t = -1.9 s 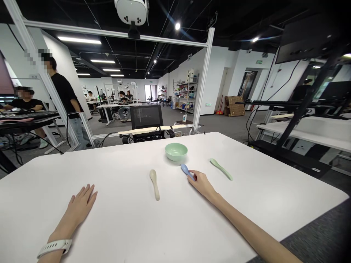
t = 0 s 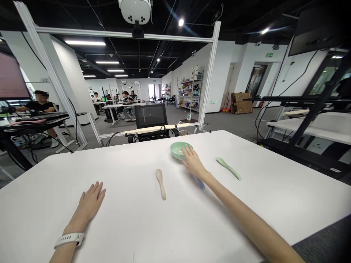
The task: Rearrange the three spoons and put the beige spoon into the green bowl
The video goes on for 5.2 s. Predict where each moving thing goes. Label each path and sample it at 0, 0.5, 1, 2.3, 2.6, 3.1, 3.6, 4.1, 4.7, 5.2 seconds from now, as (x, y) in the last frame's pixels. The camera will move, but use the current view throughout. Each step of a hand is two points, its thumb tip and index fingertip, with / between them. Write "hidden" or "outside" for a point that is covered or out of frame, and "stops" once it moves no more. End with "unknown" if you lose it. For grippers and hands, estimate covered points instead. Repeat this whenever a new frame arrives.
beige spoon: (161, 184) (161, 184) (161, 184) (160, 180) (174, 156) (179, 151) stops
right hand: (180, 161)/(178, 150) (179, 159)/(181, 149) (198, 166)/(197, 158) (162, 188)/(159, 182) (175, 161)/(172, 160) (180, 152)/(179, 151) (184, 146)/(184, 146) (198, 169)/(197, 162) (199, 156)/(196, 153) (180, 152)/(179, 151)

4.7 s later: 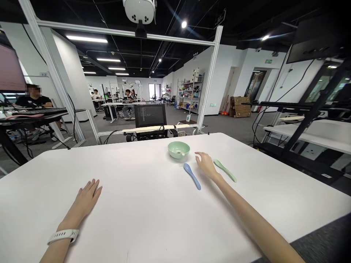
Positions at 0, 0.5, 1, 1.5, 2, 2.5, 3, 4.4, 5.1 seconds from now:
beige spoon: (180, 153) (178, 152) (196, 156) (198, 170) (190, 171) (189, 172) (189, 173) (189, 174) (190, 177)
blue spoon: (192, 176) (192, 176) (192, 176) (192, 177) (171, 183) (163, 182) stops
left hand: (99, 188)/(97, 181) (100, 188)/(98, 181) (124, 180)/(127, 173) (200, 183)/(195, 171) (175, 191)/(173, 178) (166, 190)/(166, 178) (166, 191)/(165, 178) (159, 186)/(158, 171) (109, 188)/(104, 178)
right hand: (196, 156)/(194, 153) (178, 152)/(177, 151) (197, 157)/(195, 154) (200, 170)/(197, 166) (192, 174)/(189, 169) (190, 176)/(188, 171) (190, 176)/(190, 173) (191, 171)/(192, 168) (195, 170)/(194, 164)

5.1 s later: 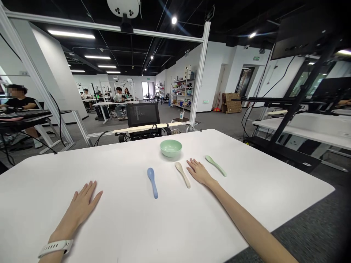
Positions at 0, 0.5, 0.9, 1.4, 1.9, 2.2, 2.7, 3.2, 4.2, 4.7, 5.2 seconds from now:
beige spoon: (183, 175) (183, 175) (183, 172) (175, 147) (174, 149) (174, 151) (174, 151) (174, 151) (174, 142) (182, 170) (184, 173)
right hand: (188, 167)/(187, 161) (189, 166)/(187, 161) (184, 175)/(182, 173) (174, 147)/(176, 149) (175, 146)/(175, 148) (190, 159)/(189, 152) (189, 168)/(190, 162) (190, 168)/(191, 162) (176, 145)/(175, 145) (185, 172)/(183, 172) (196, 160)/(199, 159)

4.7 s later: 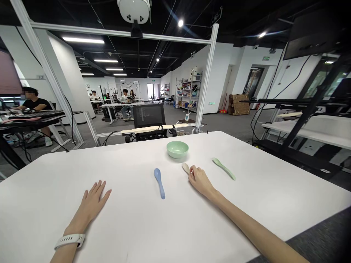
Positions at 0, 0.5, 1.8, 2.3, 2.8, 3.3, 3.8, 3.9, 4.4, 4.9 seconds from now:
green spoon: (224, 168) (224, 168) (140, 183) (158, 180) (156, 182) stops
blue spoon: (160, 183) (160, 183) (158, 177) (217, 160) (222, 165) (222, 165) (224, 166) (224, 165) (226, 166) (227, 165)
left hand: (108, 191)/(103, 182) (108, 190)/(104, 180) (147, 173)/(142, 187) (161, 178)/(155, 176) (159, 183)/(153, 180) (160, 183)/(154, 180) (160, 183)/(154, 179) (160, 183)/(154, 179) (159, 184)/(153, 180) (128, 171)/(126, 175)
right hand: (192, 174)/(189, 173) (203, 162)/(206, 161) (161, 187)/(157, 177) (216, 164)/(212, 159) (223, 169)/(217, 165) (222, 170)/(217, 165) (221, 169)/(219, 162) (220, 169)/(219, 162) (220, 168)/(220, 162) (218, 161)/(216, 155)

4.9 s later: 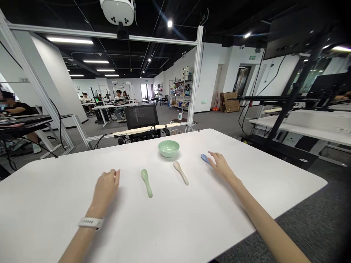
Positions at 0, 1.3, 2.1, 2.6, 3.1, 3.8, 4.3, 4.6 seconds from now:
beige spoon: (182, 173) (182, 173) (172, 147) (171, 150) stops
left hand: (119, 173)/(118, 177) (96, 192)/(92, 185) stops
right hand: (207, 157)/(205, 152) (187, 165)/(185, 160) (173, 147)/(173, 148) (169, 149)/(170, 148) (189, 160)/(186, 153) (189, 166)/(188, 160) (189, 167)/(188, 161) (185, 154)/(182, 151)

